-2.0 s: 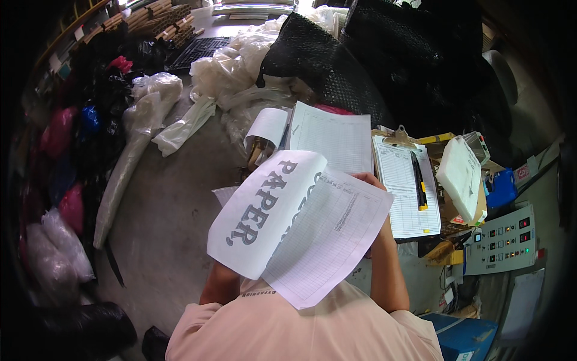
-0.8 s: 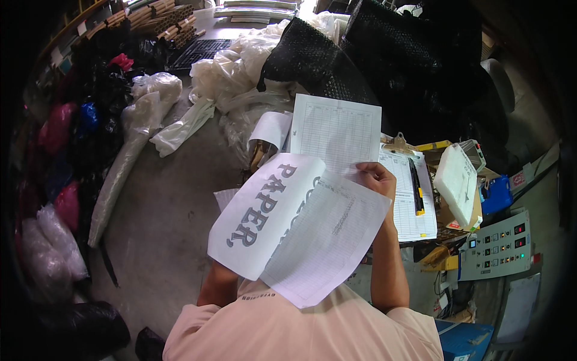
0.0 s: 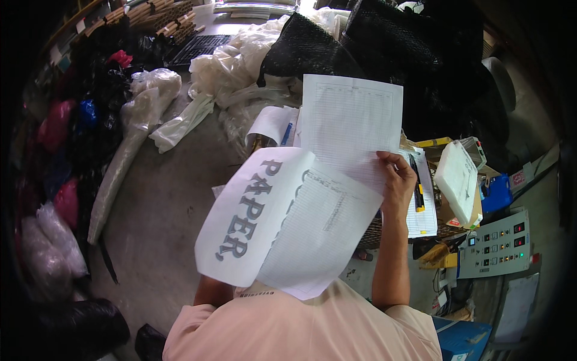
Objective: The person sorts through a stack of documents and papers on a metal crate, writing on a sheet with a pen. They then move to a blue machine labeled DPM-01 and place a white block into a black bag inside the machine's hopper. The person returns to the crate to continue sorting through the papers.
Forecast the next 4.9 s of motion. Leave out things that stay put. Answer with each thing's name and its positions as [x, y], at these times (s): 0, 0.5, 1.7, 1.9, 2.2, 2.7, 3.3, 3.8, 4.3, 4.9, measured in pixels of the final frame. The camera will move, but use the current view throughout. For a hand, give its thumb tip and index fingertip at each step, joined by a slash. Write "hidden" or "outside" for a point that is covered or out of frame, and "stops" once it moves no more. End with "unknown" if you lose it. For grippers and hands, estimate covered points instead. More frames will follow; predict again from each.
single printed form sheet: [352, 129] [349, 138] [485, 90] [450, 84] [389, 50] [366, 50] [319, 70] [310, 67] [299, 69] [311, 63]
stack of hole-punched documents: [288, 224] [279, 233] [324, 188] [333, 181] [332, 173] [341, 179] [341, 167] [340, 161] [339, 164] [337, 167]
left hand: [255, 214]/[265, 195] [242, 210]/[258, 195] [297, 164]/[308, 142] [313, 168]/[320, 145] [304, 162]/[310, 138] [319, 180]/[329, 148] [306, 182]/[288, 153] [305, 176]/[292, 157] [300, 170]/[290, 156] [307, 173]/[298, 161]
right hand: [385, 160]/[380, 154] [384, 163]/[379, 159] [449, 128]/[481, 119] [407, 118]/[451, 96] [354, 115]/[393, 64] [356, 116]/[374, 61] [336, 111]/[331, 78] [332, 106]/[325, 73] [333, 108]/[325, 71] [342, 113]/[340, 72]

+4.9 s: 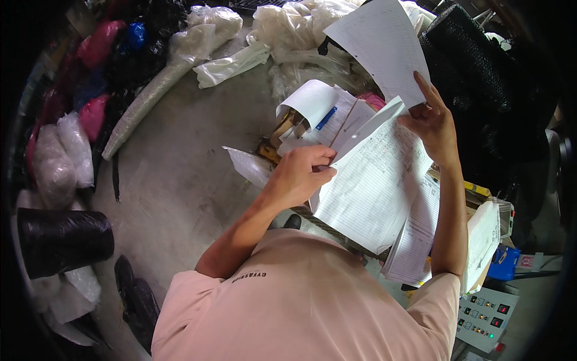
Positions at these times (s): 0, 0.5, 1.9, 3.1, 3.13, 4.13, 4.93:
single printed form sheet: [383, 50] [389, 52] [394, 60] [375, 63] [374, 63] [506, 87] [473, 197]
left hand: [334, 172]/[330, 153] [334, 169]/[335, 155] [346, 127]/[352, 122] [350, 130]/[344, 135] [350, 130]/[343, 134] [326, 171]/[332, 154] [311, 166]/[319, 149]
right hand: [399, 120]/[413, 74] [399, 119]/[415, 78] [403, 128]/[420, 91] [392, 120]/[405, 85] [390, 119]/[403, 84] [487, 150]/[518, 131] [479, 266]/[477, 242]

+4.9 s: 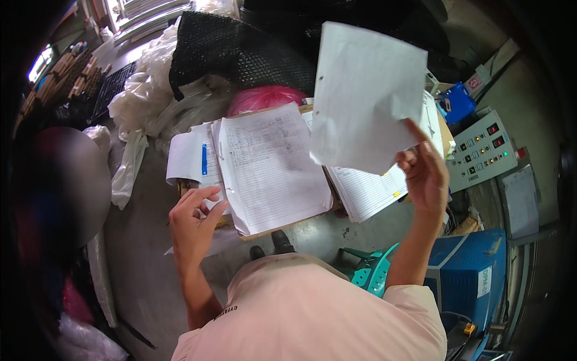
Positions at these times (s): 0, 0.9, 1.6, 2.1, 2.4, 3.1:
single printed form sheet: [368, 97] [401, 89] [142, 243] [149, 315] [141, 295] [123, 314]
blue pen: [205, 160] [205, 160] [205, 160] [207, 161] [210, 161] [189, 163]
left hand: [224, 206]/[218, 189] [308, 207]/[295, 164] [153, 287]/[121, 277] [157, 343]/[142, 351] [143, 323]/[127, 328] [145, 315]/[127, 324]
right hand: [427, 141]/[408, 124] [458, 186]/[452, 131] [311, 148]/[289, 130] [213, 151]/[208, 153] [220, 157]/[211, 156] [197, 159]/[192, 156]

